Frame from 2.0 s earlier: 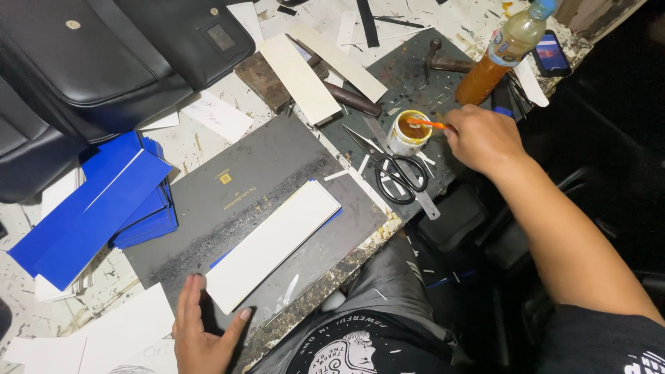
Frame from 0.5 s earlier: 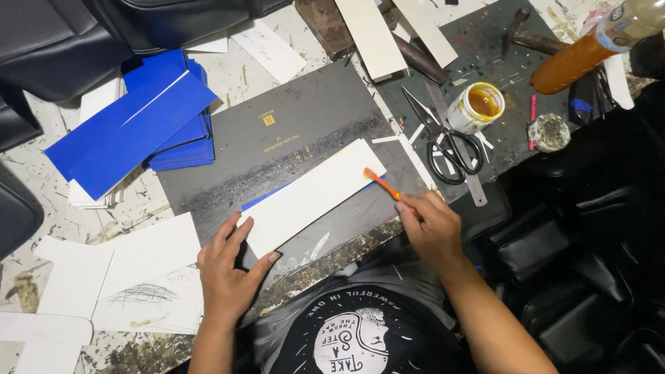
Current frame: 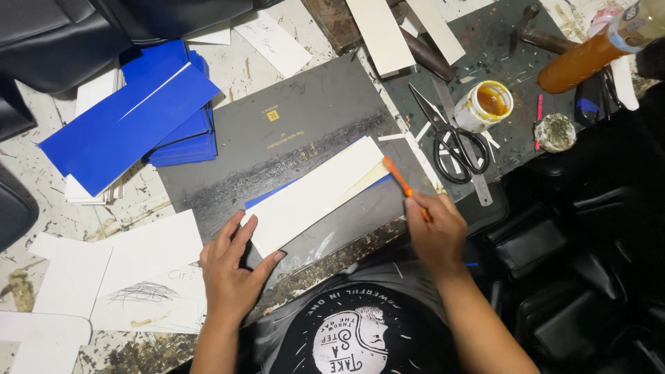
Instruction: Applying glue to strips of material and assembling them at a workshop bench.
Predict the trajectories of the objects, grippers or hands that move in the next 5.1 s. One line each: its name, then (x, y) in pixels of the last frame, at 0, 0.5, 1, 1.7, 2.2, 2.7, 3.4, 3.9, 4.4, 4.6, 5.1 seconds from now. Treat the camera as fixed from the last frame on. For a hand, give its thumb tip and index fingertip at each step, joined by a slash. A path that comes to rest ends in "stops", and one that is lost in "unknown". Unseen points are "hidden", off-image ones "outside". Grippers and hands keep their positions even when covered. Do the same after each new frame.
orange toothbrush: (406, 189) (351, 206) (393, 165) (411, 170) (409, 171) (361, 186) (420, 143) (506, 110) (479, 147) (357, 192) (347, 186)
left hand: (284, 257)/(255, 219) (284, 255)/(257, 217) (284, 255)/(256, 218) (285, 256)/(255, 218) (284, 257)/(255, 219) (284, 257)/(254, 219) (283, 256)/(254, 219) (284, 262)/(251, 223) (284, 265)/(235, 213) (280, 265)/(232, 217) (275, 262)/(239, 224)
right hand: (405, 207)/(405, 202) (366, 224)/(365, 226) (398, 180)/(399, 172) (413, 185)/(415, 174) (411, 190)/(413, 185) (368, 202)/(366, 196) (431, 157)/(430, 149) (520, 115)/(519, 114) (489, 165)/(489, 154) (370, 201)/(366, 191) (350, 204)/(350, 202)

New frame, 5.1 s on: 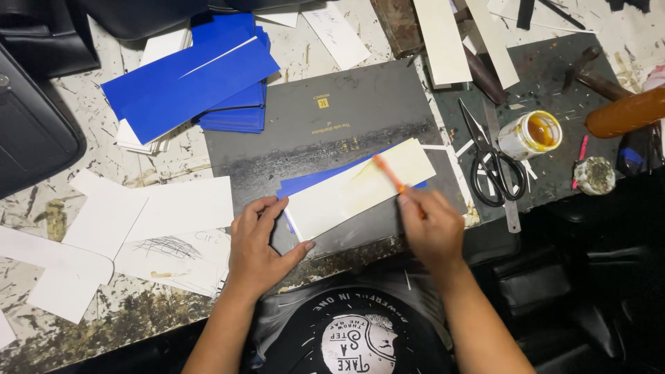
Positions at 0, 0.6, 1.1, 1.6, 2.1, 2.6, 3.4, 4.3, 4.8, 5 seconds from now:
orange toothbrush: (397, 184) (324, 220) (323, 211) (324, 233) (343, 229) (378, 202) (328, 260) (335, 268) (339, 224) (328, 220)
left hand: (311, 243)/(285, 201) (310, 244)/(266, 189) (310, 246)/(260, 189) (311, 249)/(265, 190) stops
right hand: (396, 202)/(396, 200) (332, 232)/(333, 225) (332, 225)/(331, 220) (338, 243)/(339, 240) (353, 241)/(354, 233) (381, 215)/(382, 216) (345, 269)/(341, 262) (354, 274)/(353, 272) (346, 244)/(346, 248) (340, 235)/(337, 237)

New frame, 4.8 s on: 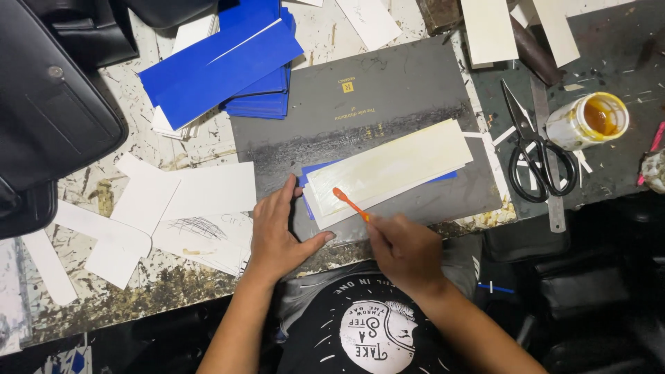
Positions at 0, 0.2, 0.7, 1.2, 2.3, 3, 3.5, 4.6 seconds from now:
orange toothbrush: (359, 211) (348, 206) (354, 207) (518, 147) (516, 133) (523, 132) (503, 125) (525, 133)
cream-white strip: (390, 166) (390, 166) (390, 166) (407, 162) (409, 155) (411, 155) (409, 155) (334, 114)
left hand: (332, 236)/(292, 175) (331, 233)/(290, 174) (326, 233)/(289, 176) (376, 218)/(359, 158) (452, 173)/(431, 117) (443, 168)/(423, 115) (446, 171)/(424, 117) (351, 120)/(330, 30)
right hand: (365, 231)/(366, 235) (359, 221)/(356, 223) (371, 220)/(365, 212) (489, 163)/(506, 142) (481, 158)/(498, 131) (480, 158)/(507, 124) (462, 156)/(488, 122) (484, 157)/(505, 131)

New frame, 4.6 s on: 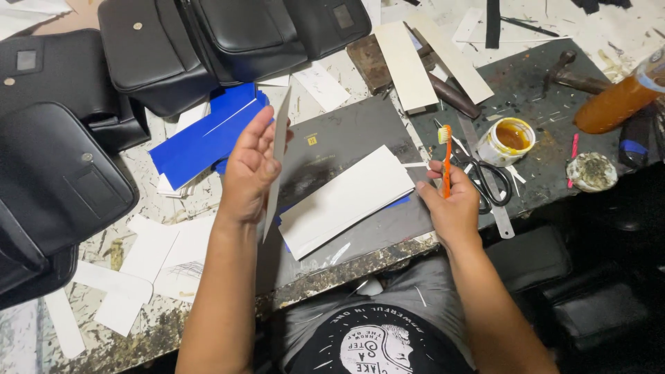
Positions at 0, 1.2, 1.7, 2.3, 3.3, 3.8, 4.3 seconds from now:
orange toothbrush: (447, 163) (398, 174) (399, 162) (390, 166) (380, 153) hidden hidden
cream-white strip: (276, 164) (343, 195) (343, 197) (313, 196) (315, 206) (262, 194) (270, 208)
left hand: (276, 164)/(268, 110) (357, 221)/(343, 188) (355, 225)/(339, 193) (349, 227)/(342, 199) (340, 239)/(338, 184) (333, 201)/(333, 177) (338, 212)/(336, 195)
right hand: (420, 187)/(433, 164) (377, 197)/(389, 161) (380, 195)/(383, 167) (376, 203)/(378, 178) (380, 186)/(373, 161) unknown

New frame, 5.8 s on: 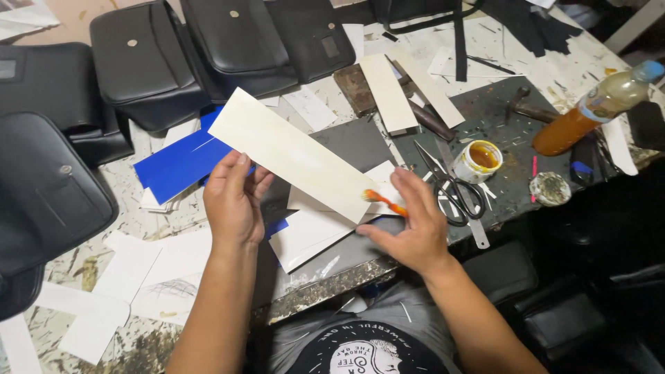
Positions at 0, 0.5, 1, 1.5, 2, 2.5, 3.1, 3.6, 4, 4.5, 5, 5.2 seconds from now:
orange toothbrush: (389, 204) (389, 210) (510, 72) (488, 92) (421, 165) (412, 180) (370, 185) (369, 194) (369, 195) (368, 202) (423, 161) (413, 189)
cream-white strip: (294, 156) (326, 165) (472, 54) (451, 87) stops
white strip: (338, 197) (338, 197) (338, 197) (338, 197) (353, 189) (358, 206) (353, 221) (341, 224) (339, 224) (334, 228) (337, 224) (325, 226)
stack of white-and-blue strips: (330, 223) (330, 223) (330, 223) (330, 223) (330, 223) (330, 223) (346, 229) (342, 235) (339, 231) (335, 234) (337, 230) (327, 232)
left hand: (240, 158)/(243, 153) (276, 173)/(268, 155) (284, 259)/(275, 235) (269, 260)/(262, 242) (336, 226)/(325, 167) (337, 235)/(326, 187) (330, 255)/(321, 199) (317, 259)/(306, 208) (319, 268)/(305, 204) (307, 272)/(286, 204) (205, 252)/(232, 218) (209, 262)/(229, 221)
right hand: (357, 224)/(392, 175) (381, 219)/(408, 180) (489, 96)/(534, 68) (473, 118)/(495, 93) (415, 195)/(418, 151) (413, 209)/(413, 167) (382, 228)/(368, 167) (389, 231)/(367, 177) (390, 229)/(368, 179) (391, 231)/(369, 183) (415, 177)/(410, 179) (414, 187)/(399, 202)

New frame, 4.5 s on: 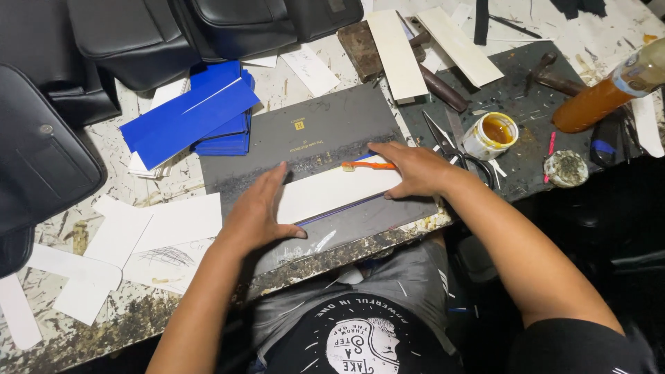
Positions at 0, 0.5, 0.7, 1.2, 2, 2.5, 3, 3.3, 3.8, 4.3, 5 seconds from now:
orange toothbrush: (370, 166) (433, 124) (419, 154) (443, 137) (536, 140) (538, 128) (518, 159) (400, 207) (414, 199) (417, 181) (398, 182)
left hand: (302, 234)/(283, 163) (196, 208)/(226, 174) (200, 218)/(223, 178) (223, 207)/(238, 173) (301, 240)/(263, 180) (312, 257)/(277, 190) (306, 246)/(278, 199) stops
right hand: (392, 197)/(372, 146) (422, 141)/(416, 143) (420, 151)/(402, 167) (428, 147)/(415, 151) (553, 158)/(566, 140) (548, 141)/(552, 137) (527, 182)/(531, 175) (409, 220)/(410, 212) (410, 216)/(410, 210) (417, 196)/(419, 189) (411, 188)/(411, 181)

